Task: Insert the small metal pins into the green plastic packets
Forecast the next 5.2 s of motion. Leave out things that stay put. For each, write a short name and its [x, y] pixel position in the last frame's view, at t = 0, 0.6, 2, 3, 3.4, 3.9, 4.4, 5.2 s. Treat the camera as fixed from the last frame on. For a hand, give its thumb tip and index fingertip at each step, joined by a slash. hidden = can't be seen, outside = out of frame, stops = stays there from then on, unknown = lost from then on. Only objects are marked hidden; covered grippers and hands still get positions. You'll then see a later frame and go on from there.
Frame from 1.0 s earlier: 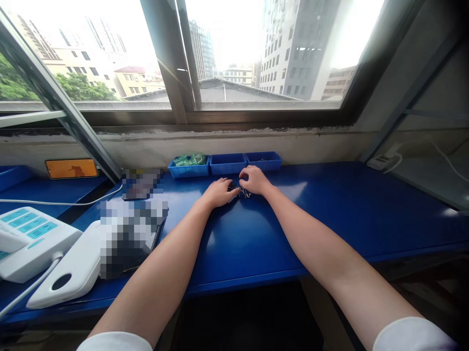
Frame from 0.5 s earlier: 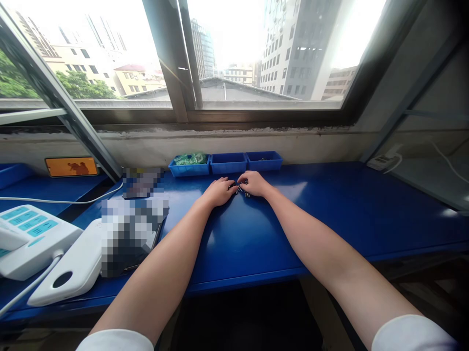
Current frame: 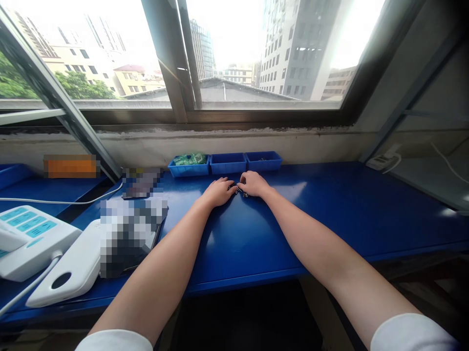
small metal pin: [239, 184] [236, 175] [238, 168] hidden hidden hidden hidden hidden
left hand: [237, 187]/[235, 183] [237, 183]/[235, 177] [230, 176]/[225, 165] [236, 185]/[234, 184] [234, 185]/[234, 184] [235, 185]/[235, 183] [235, 182]/[234, 176] [234, 176]/[237, 175]
right hand: [238, 184]/[241, 184] [236, 173]/[236, 176] [240, 171]/[238, 167] [239, 175]/[240, 167] [236, 187]/[234, 184] [236, 184]/[233, 183] [236, 175]/[233, 172] [232, 179]/[236, 174]

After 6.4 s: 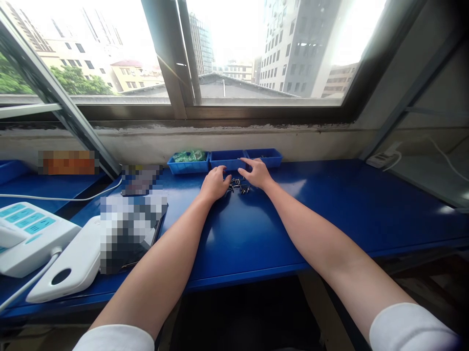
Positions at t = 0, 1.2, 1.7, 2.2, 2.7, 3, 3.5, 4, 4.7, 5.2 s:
small metal pin: hidden hidden [238, 181] [237, 177] [236, 172] [234, 171] [234, 165] [262, 151] hidden hidden
left hand: [230, 175]/[227, 167] [235, 183]/[233, 181] [230, 180]/[234, 182] [234, 179]/[235, 176] [234, 173]/[235, 177] [231, 169]/[229, 179] [227, 166]/[229, 171] [227, 172]/[228, 172] [230, 177]/[229, 176] [229, 179]/[231, 181]
right hand: [239, 170]/[239, 159] [238, 182]/[238, 182] [239, 182]/[239, 183] [238, 178]/[238, 180] [235, 171]/[237, 171] [233, 172]/[236, 174] [241, 165]/[238, 163] [255, 171]/[259, 154] [255, 174]/[259, 155] [242, 178]/[241, 180]

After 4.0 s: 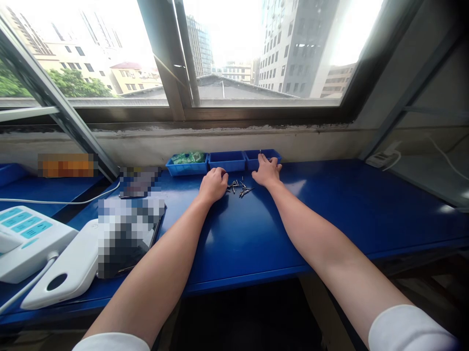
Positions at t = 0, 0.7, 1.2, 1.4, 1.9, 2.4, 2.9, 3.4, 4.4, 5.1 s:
small metal pin: hidden hidden hidden hidden [237, 183] [237, 176] [233, 173] [247, 157] hidden hidden
left hand: [226, 174]/[227, 174] [229, 178]/[228, 178] [228, 181]/[230, 182] [229, 181]/[230, 183] [230, 181]/[230, 184] [235, 180]/[236, 178] [230, 173]/[229, 180] [229, 174]/[227, 173] [227, 181]/[227, 180] [228, 181]/[227, 180]
right hand: [255, 172]/[258, 155] [254, 175]/[258, 156] [241, 180]/[240, 181] [241, 185]/[239, 186] [239, 185]/[239, 185] [237, 176]/[239, 182] [235, 174]/[237, 177] [249, 167]/[247, 159] [238, 182]/[232, 180] [236, 190]/[230, 189]

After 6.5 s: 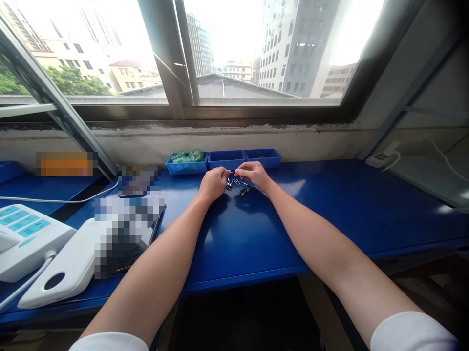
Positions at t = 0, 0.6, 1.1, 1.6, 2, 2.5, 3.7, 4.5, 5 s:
small metal pin: [232, 172] [261, 151] hidden hidden hidden hidden hidden hidden hidden
small metal pin: hidden hidden hidden hidden [237, 182] [238, 177] [232, 170] hidden hidden
left hand: [229, 170]/[229, 177] [222, 178]/[226, 175] [224, 180]/[228, 180] [227, 180]/[229, 181] [226, 180]/[229, 181] [229, 177]/[233, 174] [231, 174]/[233, 173] [231, 179]/[225, 173] [233, 180]/[227, 176]
right hand: [235, 171]/[236, 173] [255, 169]/[259, 155] [252, 170]/[255, 158] [239, 182]/[240, 183] [239, 183]/[241, 185] [238, 178]/[239, 182] [234, 171]/[233, 173] [240, 173]/[242, 157] [237, 174]/[239, 158]

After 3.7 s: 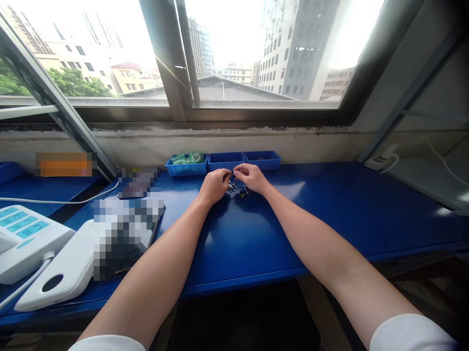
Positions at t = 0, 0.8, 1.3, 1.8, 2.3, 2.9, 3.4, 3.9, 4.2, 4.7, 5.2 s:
small metal pin: hidden hidden hidden hidden [233, 183] [234, 175] [234, 173] [232, 172] hidden hidden hidden
left hand: [231, 175]/[234, 175] [231, 180]/[225, 175] [233, 182]/[227, 178] [233, 184]/[232, 183] [233, 185]/[233, 183] [233, 179]/[235, 175] [233, 176]/[233, 176] [231, 175]/[230, 173] [231, 180]/[226, 175] [233, 182]/[227, 180] [226, 181]/[228, 180]
right hand: [234, 173]/[234, 174] [240, 175]/[242, 159] [237, 176]/[239, 160] [236, 178]/[236, 175] [236, 183]/[234, 185] [231, 176]/[236, 182] [233, 172]/[237, 179] [236, 171]/[232, 170] [236, 174]/[234, 162] [236, 174]/[237, 161] [234, 180]/[232, 177]

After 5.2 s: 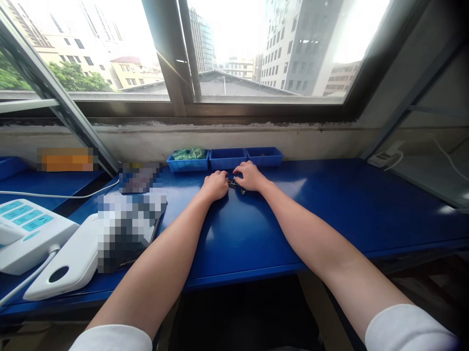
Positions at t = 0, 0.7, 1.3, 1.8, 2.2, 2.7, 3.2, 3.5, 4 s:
small metal pin: hidden hidden [236, 182] [235, 172] [234, 169] [238, 161] [262, 151] hidden hidden
left hand: [227, 177]/[229, 176] [229, 178]/[229, 177] [230, 178]/[230, 178] [234, 175]/[236, 173] [232, 172]/[234, 175] [230, 170]/[229, 165] [232, 177]/[229, 173] [233, 179]/[229, 175] [232, 179]/[232, 179]
right hand: [236, 176]/[233, 174] [236, 182]/[236, 182] [236, 184]/[236, 183] [236, 172]/[237, 176] [233, 166]/[239, 178] [240, 163]/[239, 162] [253, 170]/[258, 155] [254, 172]/[263, 154] [238, 178]/[238, 173]

